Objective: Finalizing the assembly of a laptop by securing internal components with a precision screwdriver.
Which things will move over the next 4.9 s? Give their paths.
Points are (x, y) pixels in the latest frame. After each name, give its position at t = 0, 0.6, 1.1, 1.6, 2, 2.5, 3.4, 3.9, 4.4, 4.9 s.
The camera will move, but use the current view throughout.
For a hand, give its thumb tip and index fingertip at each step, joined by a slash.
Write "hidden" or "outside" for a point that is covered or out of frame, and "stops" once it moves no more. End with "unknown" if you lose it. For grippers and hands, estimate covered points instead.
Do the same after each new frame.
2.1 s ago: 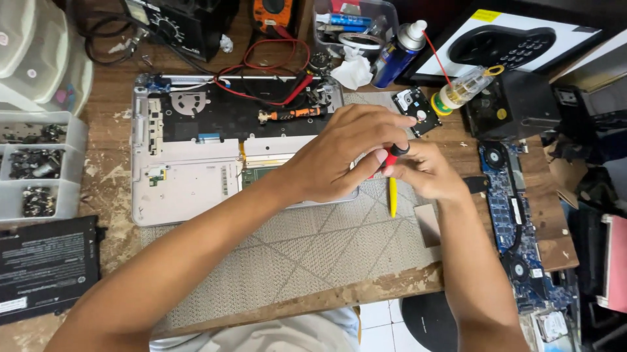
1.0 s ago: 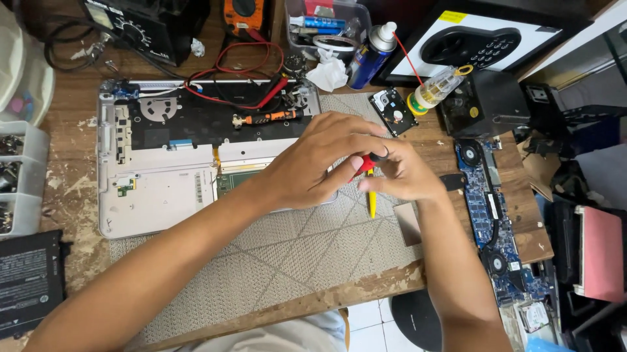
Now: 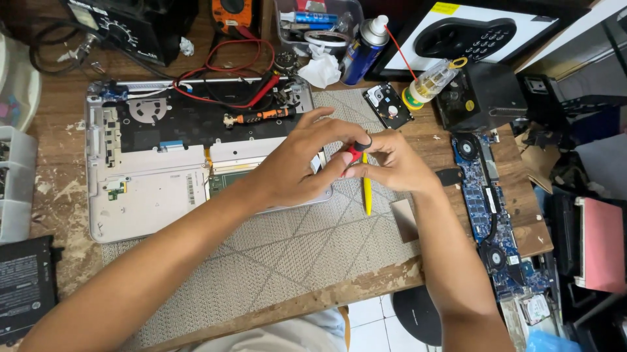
red and black precision screwdriver: (352, 156) (351, 155) (353, 157) (349, 167) (349, 167) (347, 157) (356, 168) (355, 171) (353, 169) (348, 163)
left hand: (350, 153)/(367, 143) (358, 169)/(374, 135) (351, 169)/(378, 136) (357, 177)/(377, 152) (359, 178)/(371, 157) (352, 164)/(365, 145) (360, 177)/(376, 159) (365, 178)/(379, 166) (366, 177)/(385, 164) (360, 174)/(375, 155)
right hand: (344, 175)/(343, 167) (351, 171)/(346, 152) (340, 191)/(336, 166) (334, 191)/(333, 169) (333, 188)/(331, 166) (332, 187)/(329, 174) (346, 192)/(338, 185) (348, 189)/(340, 187) (348, 187)/(339, 185) (343, 188)/(329, 179)

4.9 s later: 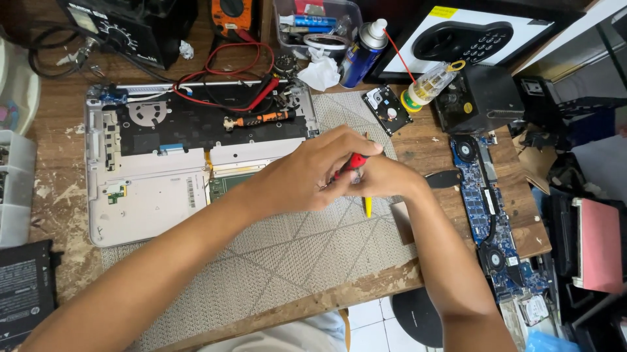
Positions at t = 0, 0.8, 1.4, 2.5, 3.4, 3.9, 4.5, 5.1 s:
red and black precision screwdriver: (349, 166) (350, 165) (351, 170) (352, 167) (352, 182) (350, 176) (357, 164) (354, 150)
left hand: (361, 178)/(375, 158) (358, 173)/(366, 156) (361, 181)/(368, 162) (353, 177)/(368, 154) (358, 187)/(375, 179) (358, 186)/(368, 169) (364, 177)/(385, 156) (317, 149)/(326, 154)
right hand: (342, 190)/(329, 181) (335, 193)/(326, 178) (337, 193)/(331, 186) (333, 197)/(330, 183) (340, 196)/(337, 187) (336, 195)/(334, 185) (337, 177)/(341, 161) (350, 165)/(356, 119)

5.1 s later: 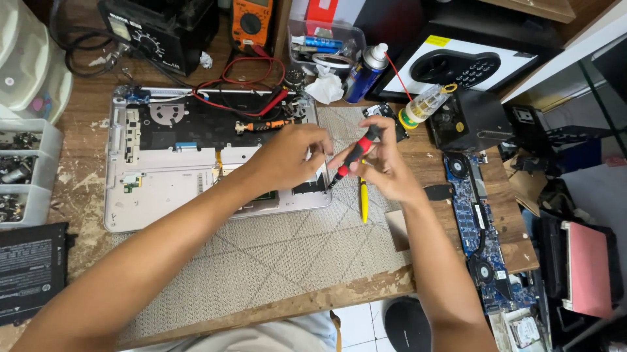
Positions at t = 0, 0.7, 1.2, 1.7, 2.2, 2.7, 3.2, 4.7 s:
left hand: (321, 153)/(329, 158) (306, 169)/(315, 173) (288, 181)/(292, 170) (315, 193)/(320, 192) (320, 186)/(325, 187) (330, 184)/(326, 189) (329, 184)/(325, 188) (305, 184)/(301, 180)
right hand: (351, 170)/(358, 128) (358, 155)/(391, 111) (348, 152)/(385, 115) (349, 148)/(375, 110) (350, 144)/(370, 106) (346, 148)/(361, 109) (345, 146)/(361, 108) (344, 146)/(365, 105)

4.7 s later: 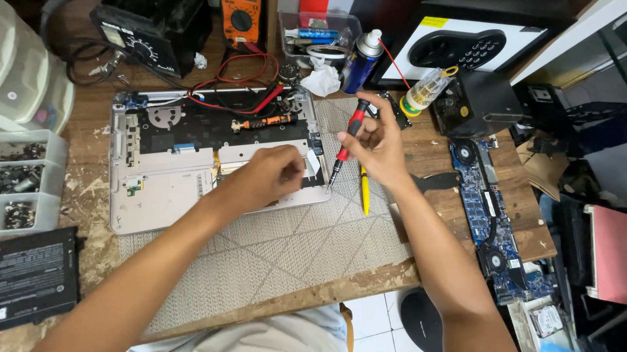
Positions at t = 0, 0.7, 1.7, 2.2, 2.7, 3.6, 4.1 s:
red and black precision screwdriver: (349, 139) (344, 146) (347, 143) (332, 145) (316, 147) (317, 144) (311, 142)
left hand: (302, 180)/(297, 175) (264, 155)/(269, 154) (183, 115)/(209, 120) (263, 158)/(273, 155) (277, 176)/(278, 169) (279, 181)/(279, 170) (281, 182)/(280, 170)
right hand: (340, 138)/(359, 95) (339, 146)/(355, 104) (344, 144)/(364, 103) (334, 150)/(364, 108) (320, 152)/(346, 119) (303, 154)/(334, 121) (296, 153)/(324, 119)

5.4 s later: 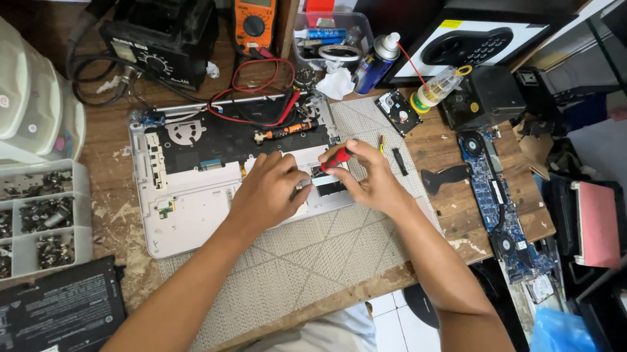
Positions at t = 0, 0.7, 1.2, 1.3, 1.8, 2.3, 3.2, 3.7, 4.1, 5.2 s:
right hand: (329, 171)/(345, 138) (328, 173)/(352, 136) (328, 170)/(349, 136) (327, 171)/(348, 136) (329, 167)/(349, 134) (326, 169)/(339, 138) (332, 167)/(354, 136) (333, 160)/(357, 126) (325, 163)/(352, 132) (326, 162)/(346, 132)

